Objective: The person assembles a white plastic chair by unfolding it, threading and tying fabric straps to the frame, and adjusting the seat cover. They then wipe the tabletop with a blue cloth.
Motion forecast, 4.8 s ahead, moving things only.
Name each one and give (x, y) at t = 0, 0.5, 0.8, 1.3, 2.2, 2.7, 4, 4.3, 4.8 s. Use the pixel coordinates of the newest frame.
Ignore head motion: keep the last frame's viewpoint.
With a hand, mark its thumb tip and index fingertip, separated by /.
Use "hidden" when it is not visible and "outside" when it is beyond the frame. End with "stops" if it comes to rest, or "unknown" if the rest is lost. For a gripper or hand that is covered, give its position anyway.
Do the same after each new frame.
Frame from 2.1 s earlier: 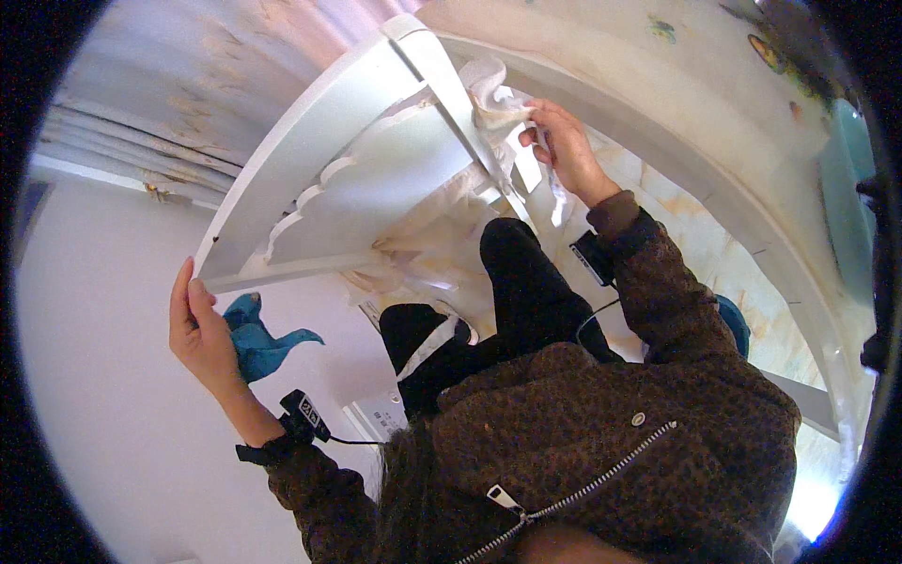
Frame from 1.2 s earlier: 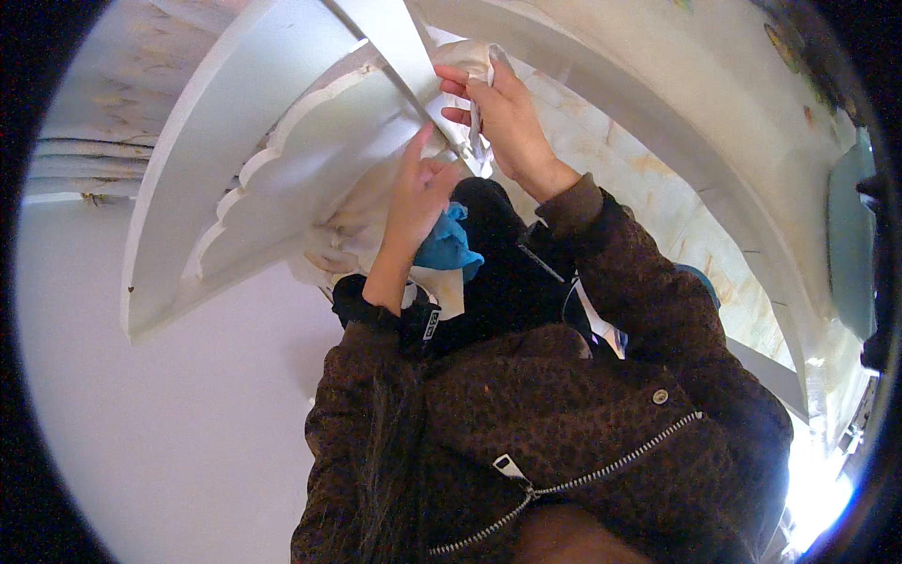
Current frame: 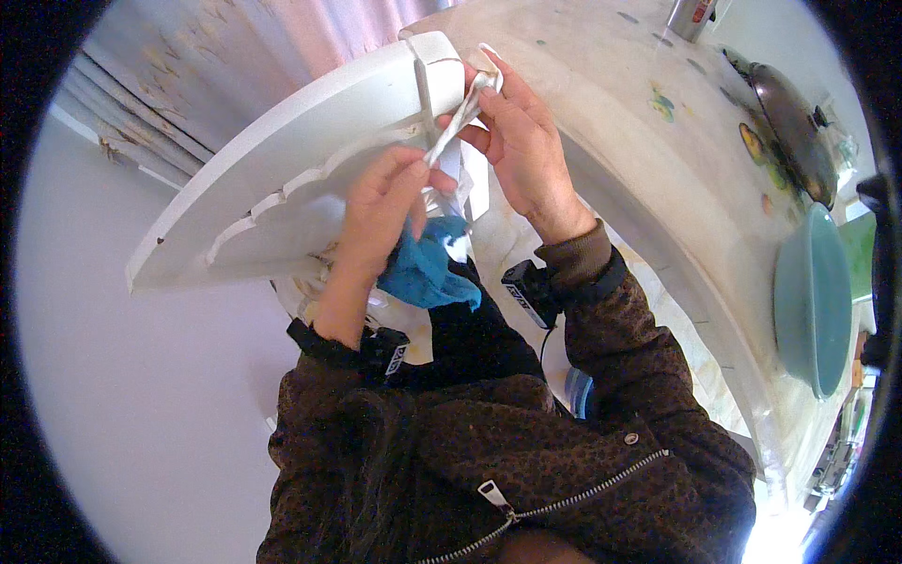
blue cloth: (426, 272) (420, 243) (443, 242) (449, 217) (449, 222) (449, 222) (449, 233) stops
cream fabric chair cover with ties: (465, 110) (447, 121) (434, 142) (442, 140) (447, 138) (448, 142) (442, 139) (444, 133) (465, 118)
left hand: (423, 165)/(433, 163) (389, 156)/(394, 138) (394, 145)/(407, 141) (419, 122)/(437, 137) (417, 114)/(434, 130) (417, 118)/(434, 129) (419, 128)/(436, 131) (422, 126)/(438, 127) (418, 139)/(417, 122)
right hand: (491, 88)/(479, 52) (473, 89)/(466, 72) (429, 93)/(427, 77) (430, 91)/(414, 82) (428, 96)/(413, 101) (422, 93)/(404, 109) (429, 83)/(411, 84) (429, 84)/(410, 90) (475, 87)/(461, 97)

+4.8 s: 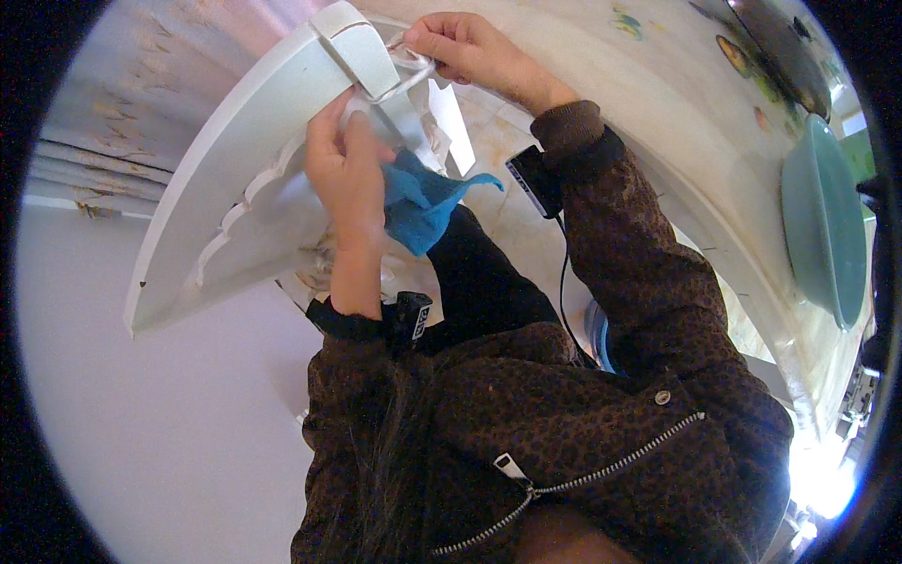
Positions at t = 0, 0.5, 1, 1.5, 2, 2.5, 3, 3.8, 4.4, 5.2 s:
blue cloth: (417, 200) (467, 229) (466, 217) (458, 216) (459, 254) (459, 279) (468, 280) (427, 275) (418, 232) (442, 232)
cream fabric chair cover with ties: (407, 79) (422, 96) (413, 103) (404, 101) (435, 116) (438, 112) (439, 102) (421, 157) (406, 128) (426, 133)
left hand: (363, 113)/(360, 95) (434, 120)/(432, 105) (431, 118)/(411, 93) (439, 115)/(429, 106) (478, 145)/(484, 165) (496, 156)/(500, 187) (498, 167)/(494, 196) (407, 139)/(434, 156) (354, 107)/(389, 95) (394, 131)/(409, 124)
right hand: (409, 45)/(400, 58) (424, 80)/(423, 97) (421, 93)/(431, 108) (418, 93)/(423, 108) (421, 94)/(422, 110) (430, 90)/(429, 103) (435, 79)/(431, 96) (419, 96)/(409, 99) (411, 107)/(406, 107) (411, 101)/(425, 119)

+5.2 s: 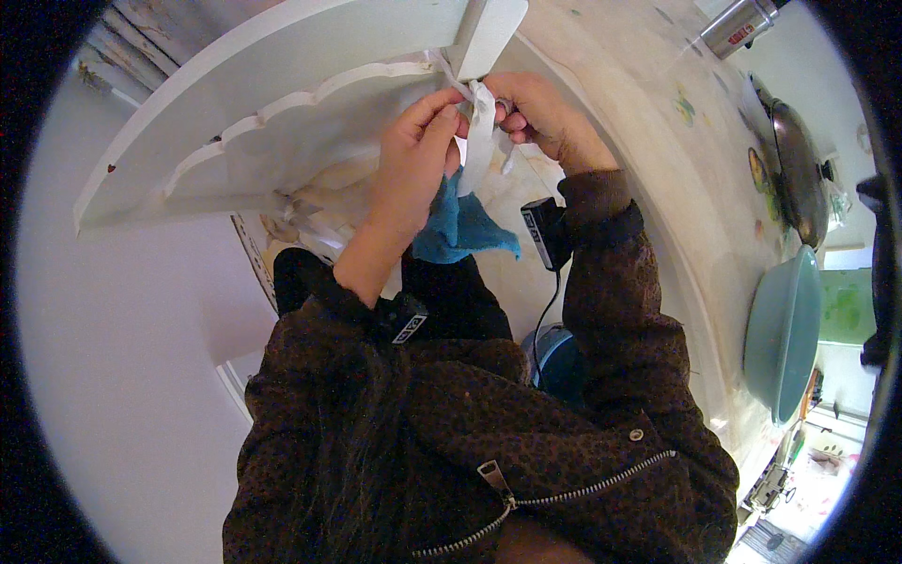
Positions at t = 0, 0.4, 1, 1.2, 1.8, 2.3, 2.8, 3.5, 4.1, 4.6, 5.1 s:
blue cloth: (457, 227) (455, 227) (473, 226) (475, 222) (450, 224) (449, 223) (455, 211) (451, 213) (415, 220) (389, 253) (403, 244)
cream fabric chair cover with ties: (479, 124) (473, 125) (478, 125) (486, 124) (481, 124) (478, 124) (489, 114) (460, 89) (459, 78) (465, 89) (460, 102)
left hand: (453, 109)/(467, 108) (449, 99)/(469, 110) (458, 110)/(467, 118) (457, 107)/(466, 117) (458, 96)/(475, 107) (459, 103)/(475, 116) (417, 91)/(432, 93) (416, 93)/(429, 96) (398, 101)/(408, 77) (411, 116)/(424, 106) (397, 147)/(414, 136)
right hand: (479, 87)/(483, 110) (476, 96)/(485, 121) (480, 90)/(491, 119) (482, 84)/(489, 115) (486, 89)/(490, 110) (484, 82)/(489, 110) (489, 79)/(493, 106) (486, 101)/(482, 110) (527, 64)/(515, 51) (527, 59)/(517, 44) (510, 59)/(505, 37)

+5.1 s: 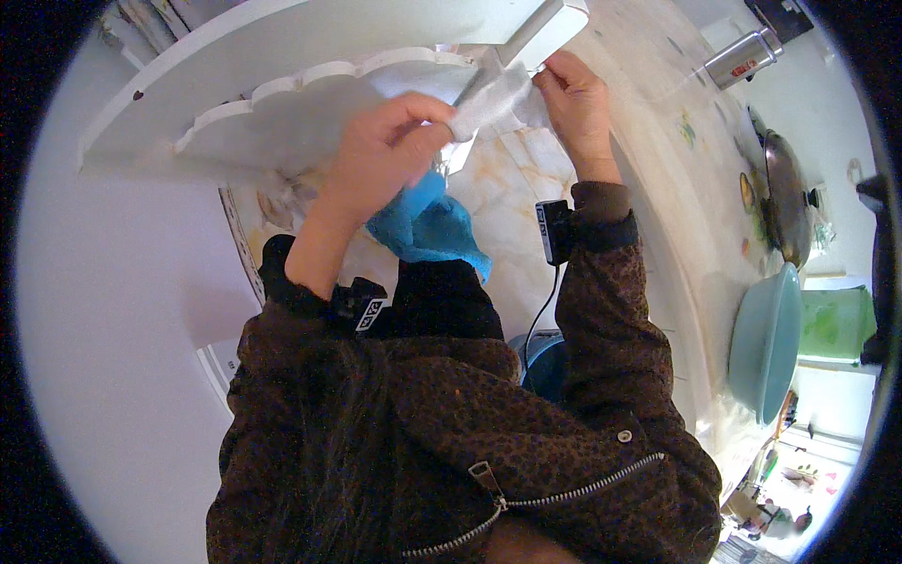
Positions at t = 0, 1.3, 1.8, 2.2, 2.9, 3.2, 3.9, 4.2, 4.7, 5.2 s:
blue cloth: (427, 226) (288, 236) (220, 209) (129, 260) (138, 337) (150, 352) (144, 270) (151, 255) (162, 240) (149, 256)
cream fabric chair cover with ties: (493, 99) (342, 187) (224, 158) (166, 189) (136, 226) (116, 257) (142, 114) (126, 185) (154, 160) (149, 160)
left hand: (434, 131)/(451, 122) (262, 201)/(253, 194) (161, 165)/(163, 159) (78, 232)/(77, 218) (80, 350)/(72, 343) (75, 371)/(65, 367) (115, 234)/(117, 221) (122, 182)/(122, 160) (118, 186)/(126, 179) (106, 209)/(113, 202)

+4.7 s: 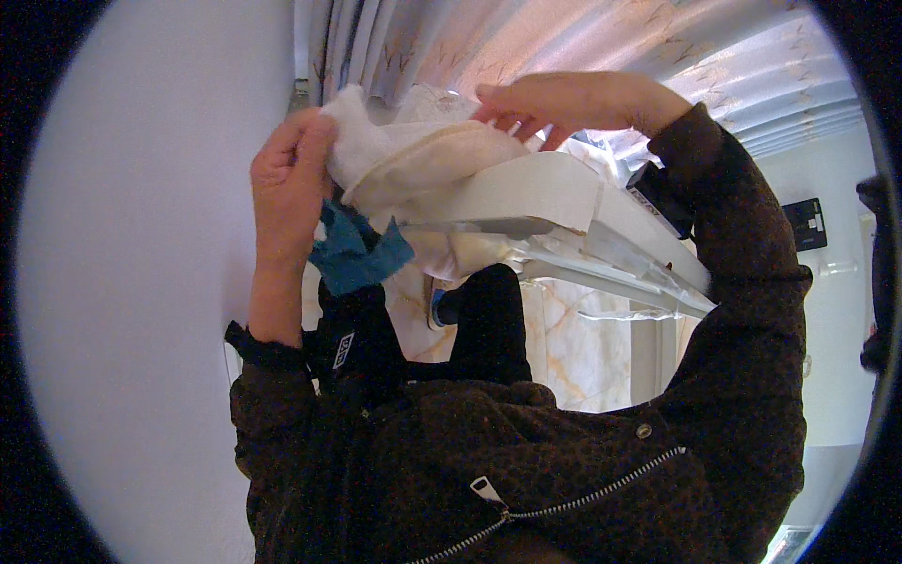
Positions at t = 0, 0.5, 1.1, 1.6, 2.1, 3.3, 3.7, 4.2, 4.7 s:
blue cloth: (357, 250) (307, 243) (364, 264) (388, 254) (370, 272) (368, 281) (361, 293) (360, 297) (370, 310)
cream fabric chair cover with ties: (416, 155) (412, 151) (440, 165) (441, 146) (426, 155) (488, 160) (511, 163) (565, 161) (600, 180)
left hand: (324, 123)/(334, 123) (268, 127)/(281, 125) (417, 139)/(413, 131) (405, 131)/(413, 114) (385, 146)/(400, 116) (362, 148)/(362, 130) (334, 174)/(335, 159) (315, 179)/(314, 168) (323, 168)/(328, 158)
right hand: (481, 95)/(478, 130) (523, 127)/(518, 134) (502, 171)/(483, 164) (540, 147)/(509, 166) (558, 194)/(544, 197) (672, 238)/(659, 222) (620, 271)/(643, 240) (679, 253)/(674, 239) (692, 256)/(671, 234)

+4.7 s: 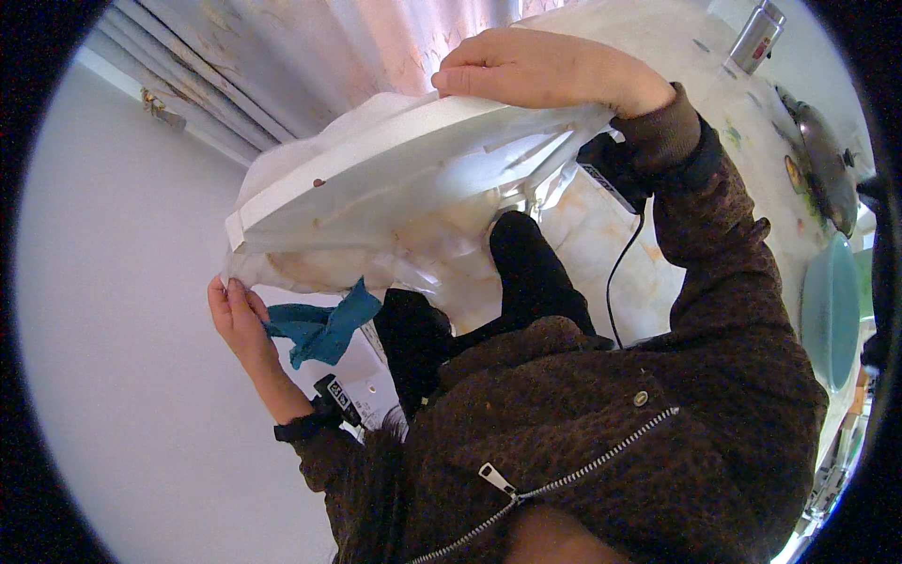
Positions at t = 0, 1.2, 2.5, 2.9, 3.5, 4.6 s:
blue cloth: (324, 327) (313, 336) (292, 330) (306, 329) (332, 348) (332, 348)
cream fabric chair cover with ties: (331, 141) (223, 237) (200, 235) (243, 235) (401, 175) (372, 93)
left hand: (233, 280)/(236, 273) (206, 279)/(201, 266) (197, 246)/(186, 244) (184, 261)/(171, 252) (238, 269)/(223, 253) (285, 251)/(252, 239)

